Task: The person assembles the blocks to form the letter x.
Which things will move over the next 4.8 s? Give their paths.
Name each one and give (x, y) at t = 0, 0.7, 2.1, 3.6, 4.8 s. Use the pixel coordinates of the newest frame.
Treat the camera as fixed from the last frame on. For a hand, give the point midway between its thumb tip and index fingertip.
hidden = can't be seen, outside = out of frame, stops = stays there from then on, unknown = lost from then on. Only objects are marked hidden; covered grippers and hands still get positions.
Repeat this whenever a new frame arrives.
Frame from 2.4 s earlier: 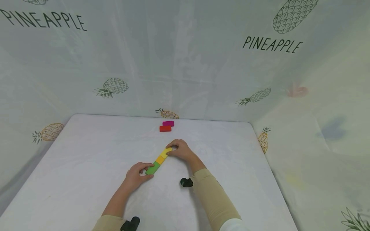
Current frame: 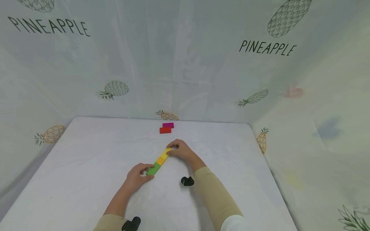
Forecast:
red rectangular block: (165, 130) (165, 130) (165, 130) (165, 132) (169, 138)
right hand: (166, 151) (167, 138) (164, 133) (165, 133) (169, 139)

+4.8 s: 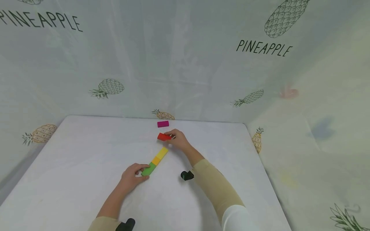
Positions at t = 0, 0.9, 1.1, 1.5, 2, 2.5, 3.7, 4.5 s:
red rectangular block: (164, 137) (164, 149) (164, 152) (164, 156) (164, 160) (164, 165) stops
right hand: (164, 138) (164, 151) (164, 153) (163, 158) (165, 163) (164, 167) (164, 169) (163, 170)

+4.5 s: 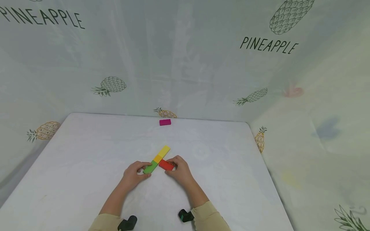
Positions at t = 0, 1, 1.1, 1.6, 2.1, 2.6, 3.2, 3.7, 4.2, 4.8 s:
left hand: (150, 172) (150, 173) (150, 173) (150, 172) (150, 172) (150, 172) (150, 172) (150, 172) (150, 172) (148, 164)

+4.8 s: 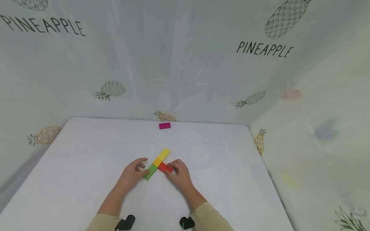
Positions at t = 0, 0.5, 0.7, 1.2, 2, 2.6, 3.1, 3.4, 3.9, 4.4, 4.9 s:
magenta rectangular block: (165, 126) (165, 126) (165, 126) (165, 126) (165, 126) (165, 126) (165, 126) (166, 126) (165, 130) (164, 131) (160, 134)
left hand: (148, 167) (150, 158) (152, 154) (157, 148) (161, 136) (166, 130) (167, 128) (168, 129) (167, 132) (166, 134) (162, 136)

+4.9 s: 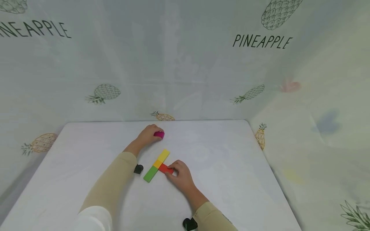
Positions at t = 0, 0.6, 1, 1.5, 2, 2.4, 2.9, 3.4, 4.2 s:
magenta rectangular block: (159, 135) (157, 141) (156, 144) (153, 148) (150, 153) (150, 156) (149, 159) stops
left hand: (161, 137) (160, 144) (158, 146) (156, 151) (153, 155) (152, 159) (152, 163) stops

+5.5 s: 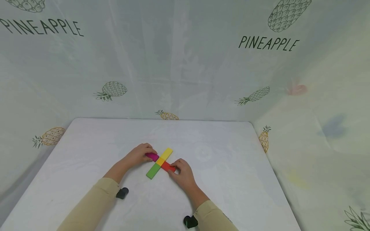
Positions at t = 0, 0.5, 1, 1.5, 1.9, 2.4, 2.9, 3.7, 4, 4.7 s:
right hand: (169, 171) (168, 171) (169, 171) (168, 171) (168, 171) (168, 171) (168, 171) (166, 171) (166, 169) (177, 160)

